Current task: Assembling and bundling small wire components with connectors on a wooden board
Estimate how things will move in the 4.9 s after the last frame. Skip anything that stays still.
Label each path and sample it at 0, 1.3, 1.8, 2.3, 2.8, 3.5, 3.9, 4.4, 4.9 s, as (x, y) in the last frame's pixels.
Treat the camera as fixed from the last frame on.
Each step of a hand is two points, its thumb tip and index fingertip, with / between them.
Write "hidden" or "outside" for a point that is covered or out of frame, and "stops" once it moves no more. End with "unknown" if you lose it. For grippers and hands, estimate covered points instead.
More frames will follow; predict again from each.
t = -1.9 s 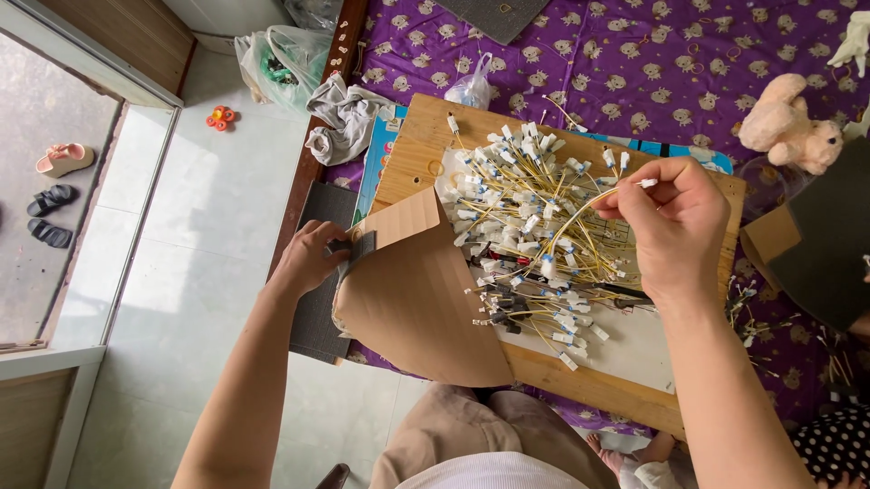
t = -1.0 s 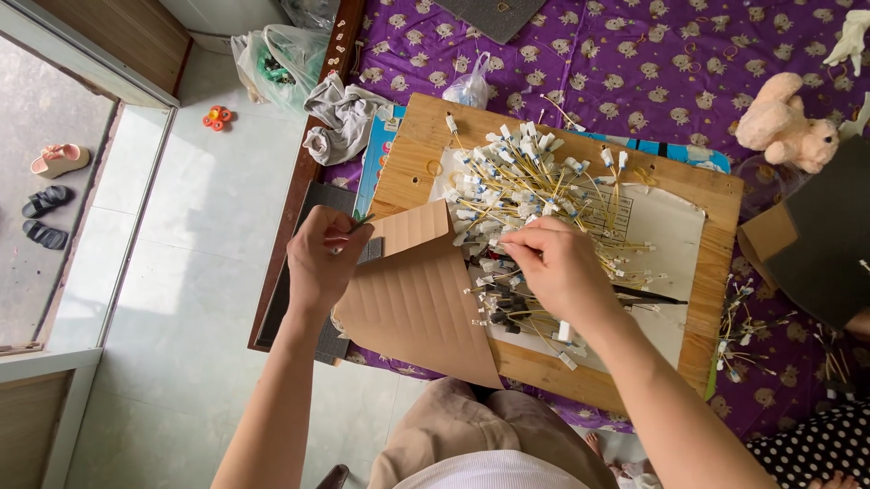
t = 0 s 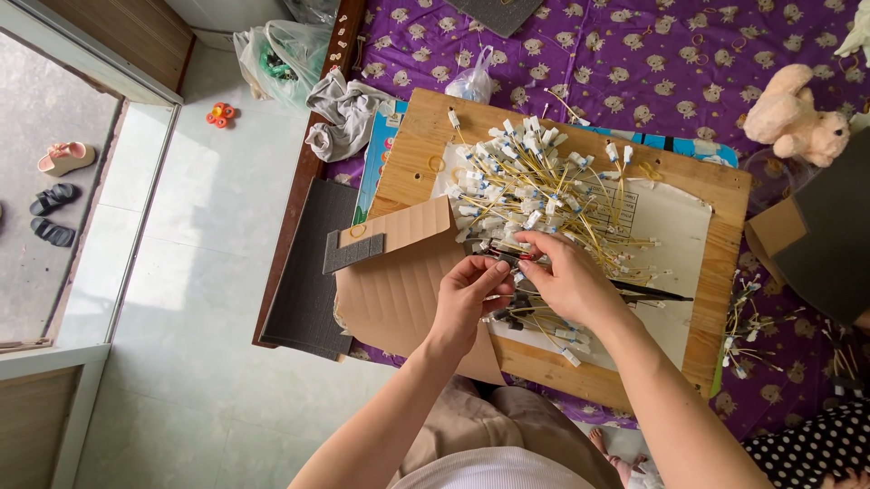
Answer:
yellow wire with white connectors: (514, 255) (525, 281) (532, 285) hidden hidden hidden hidden hidden hidden
yellow wire with white connectors: hidden hidden hidden hidden (603, 221) (647, 231) (592, 244) (511, 254) (514, 256)
small dark foam pad: (506, 268) (510, 270) (520, 284) hidden hidden hidden hidden hidden hidden
left hand: (507, 264)/(502, 270) (471, 247)/(495, 230) (519, 300)/(509, 231) (526, 299)/(534, 285) (364, 259)/(372, 236) (400, 277)/(392, 290) (419, 272)/(401, 289) (389, 298)/(398, 281) (396, 304)/(383, 290)
right hand: (525, 263)/(516, 238) (529, 285)/(528, 289) (533, 285)/(531, 299) (596, 230)/(595, 231) (603, 232)/(599, 229) (646, 250)/(628, 225) (542, 257)/(536, 253) (517, 264)/(511, 257) (522, 265)/(514, 238)

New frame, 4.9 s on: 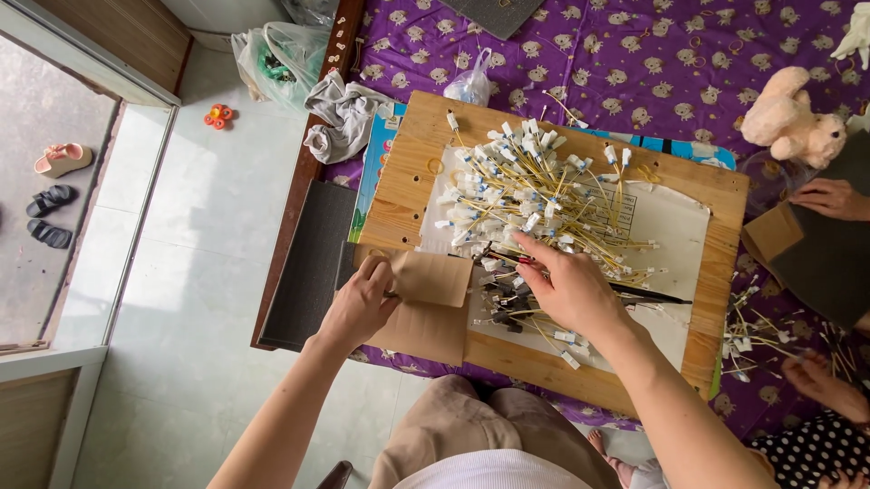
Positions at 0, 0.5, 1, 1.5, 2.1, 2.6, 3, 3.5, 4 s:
brown backing sheet with black foam pads: (415, 306) (418, 311) (404, 303) (404, 303) (404, 303) (406, 311) (395, 311) (395, 255) (382, 270)
yellow wire with white connectors: (514, 258) (514, 256) (515, 257) (517, 258) (520, 258) (546, 226) (568, 239) (590, 263) (553, 273)
small dark foam pad: hidden (411, 279) (434, 266) (514, 265) (519, 266) (527, 236) (548, 249) (567, 271) (535, 281)
left hand: (395, 305)/(383, 291) (431, 302)/(397, 296) (431, 275)/(421, 270) (509, 272)/(504, 276) (516, 255)/(499, 265) (381, 294)/(338, 263) (350, 281)/(342, 267) (451, 206)/(446, 169) (413, 263)/(396, 232)
right hand: (522, 267)/(514, 240) (525, 269)/(519, 252) (526, 268)/(518, 253) (526, 268)/(515, 256) (530, 270)/(518, 256) (548, 235)/(542, 238) (572, 250)/(568, 252) (590, 270)/(587, 272) (556, 282)/(554, 284)

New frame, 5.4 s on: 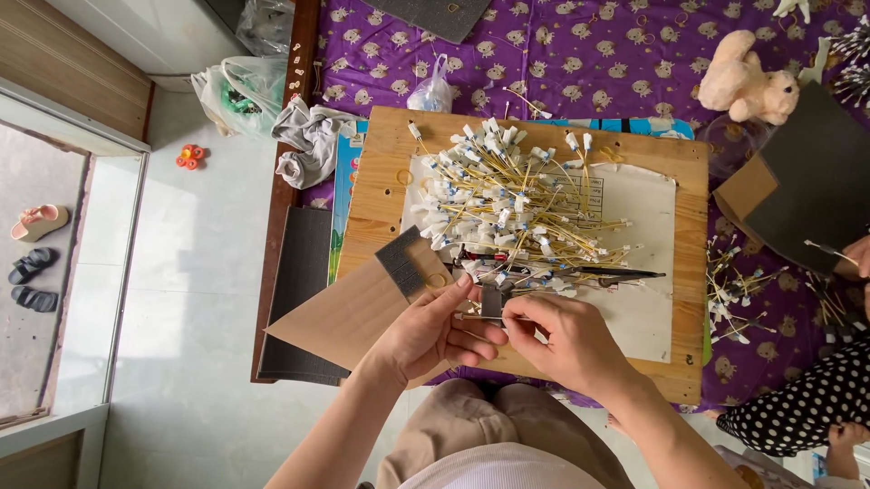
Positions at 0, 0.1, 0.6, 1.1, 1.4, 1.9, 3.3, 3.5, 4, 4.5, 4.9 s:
brown backing sheet with black foam pads: (362, 307) (362, 307) (362, 307) (362, 307) (362, 307) (362, 307) (390, 319) (393, 318) (397, 318) (402, 319) (390, 313)
yellow wire with white connectors: (500, 319) (499, 317) (503, 306) (510, 299) (513, 306) (521, 301) hidden hidden hidden hidden hidden
yellow wire with white connectors: hidden hidden hidden hidden hidden hidden (470, 278) (471, 278) (466, 253) (475, 258) (479, 256)
left hand: (467, 277)/(487, 303) (470, 279)/(491, 308) (477, 277)/(491, 269) (499, 325)/(493, 246) (510, 323)/(506, 259) (461, 206)/(458, 203) (398, 244)/(390, 231) (384, 234)/(380, 217) (384, 237)/(376, 215) (377, 242)/(382, 241) (366, 236)/(372, 211)
right hand: (509, 317)/(505, 319) (507, 318)/(505, 318) (511, 302)/(501, 300) (509, 301)/(511, 313) (513, 313)/(512, 322) (532, 290)/(527, 288) (464, 277)/(461, 294) (468, 281)/(461, 280) (465, 259)/(462, 248) (483, 265)/(473, 232) (484, 265)/(476, 228)

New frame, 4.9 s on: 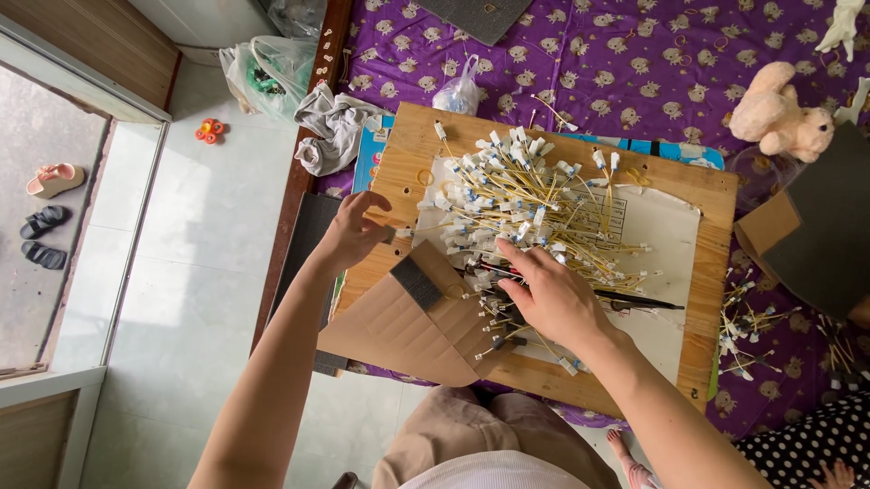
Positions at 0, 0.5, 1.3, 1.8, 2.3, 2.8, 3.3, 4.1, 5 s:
brown backing sheet with black foam pads: (408, 323) (408, 323) (408, 323) (407, 319) (420, 325) (394, 221) (422, 166) (373, 167) (372, 261)
small dark foam pad: (387, 234) (389, 227) (495, 277) (499, 276) (500, 280) (494, 284) stops
left hand: (386, 236)/(395, 211) (396, 233)/(396, 214) (500, 279)/(461, 238) (464, 337)/(452, 322) (397, 313)/(375, 313) (446, 176)/(434, 162) (514, 194)/(524, 148) (376, 232)/(405, 197) (438, 345)/(435, 306)
right hand: (504, 280)/(500, 241) (512, 276)/(505, 242) (517, 279)/(504, 269) (515, 274)/(513, 274) (517, 277)/(513, 277) (515, 287)/(508, 271) stops

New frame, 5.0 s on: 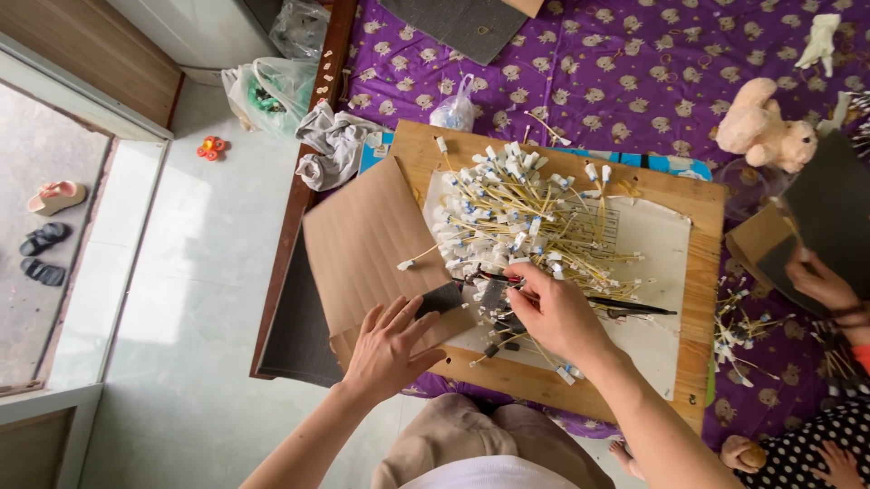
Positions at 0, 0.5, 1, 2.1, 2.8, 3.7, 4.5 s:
yellow wire with white connectors: (506, 280) (514, 265) (515, 310) (519, 334) hidden hidden hidden
yellow wire with white connectors: hidden hidden hidden hidden (579, 231) (615, 210) (494, 283)
small dark foam pad: (493, 293) (496, 276) (500, 315) (511, 329) hidden hidden hidden
left hand: (441, 355)/(437, 316) (471, 314)/(477, 323) (495, 319)/(502, 295) (514, 335)/(508, 290) (532, 332)/(532, 320) (436, 341)/(404, 313) (429, 326)/(422, 314)
right hand: (512, 295)/(502, 280) (515, 274)/(511, 276) (510, 304)/(511, 307) (515, 329)/(517, 337) (601, 250)/(605, 244) (653, 186)/(644, 185) (511, 282)/(496, 280)

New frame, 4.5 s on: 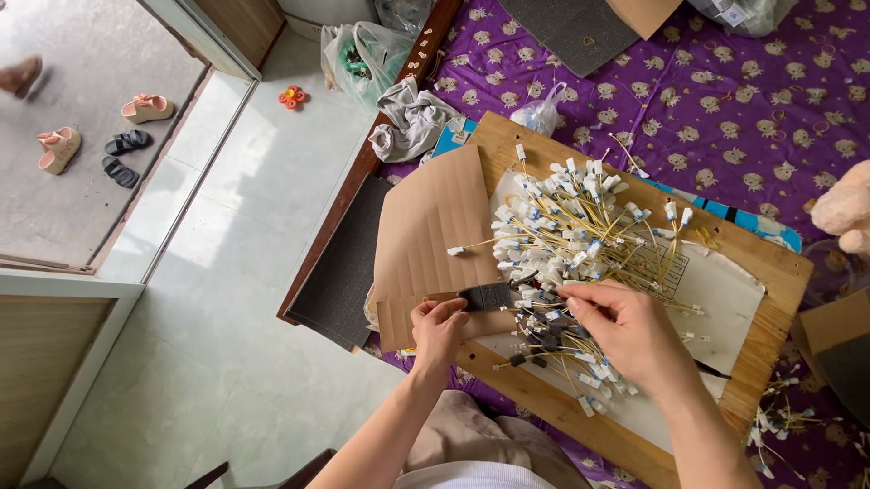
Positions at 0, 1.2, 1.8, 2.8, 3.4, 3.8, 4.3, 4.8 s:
yellow wire with white connectors: (557, 292) (551, 285) (552, 286) (559, 311) (559, 322) (551, 351) stops
yellow wire with white connectors: (477, 244) (477, 244) (477, 244) (477, 244) (477, 244) (482, 242) (555, 289) (564, 289)
small dark foam pad: hidden (544, 296) (542, 294) (548, 303) (549, 325) (520, 359) stops
left hand: (467, 316)/(463, 303) (543, 300)/(522, 271) (551, 287)/(518, 268) (537, 309)/(544, 286) (549, 332)/(545, 265) (473, 247)/(472, 236) (538, 318)/(535, 328) (507, 326)/(479, 293)
right hand: (575, 296)/(559, 290) (565, 306)/(553, 291) (564, 308)/(555, 294) (568, 316)/(562, 311) (558, 324)/(557, 338) (560, 325)/(561, 322) (547, 277)/(535, 264) (566, 292)/(557, 280)

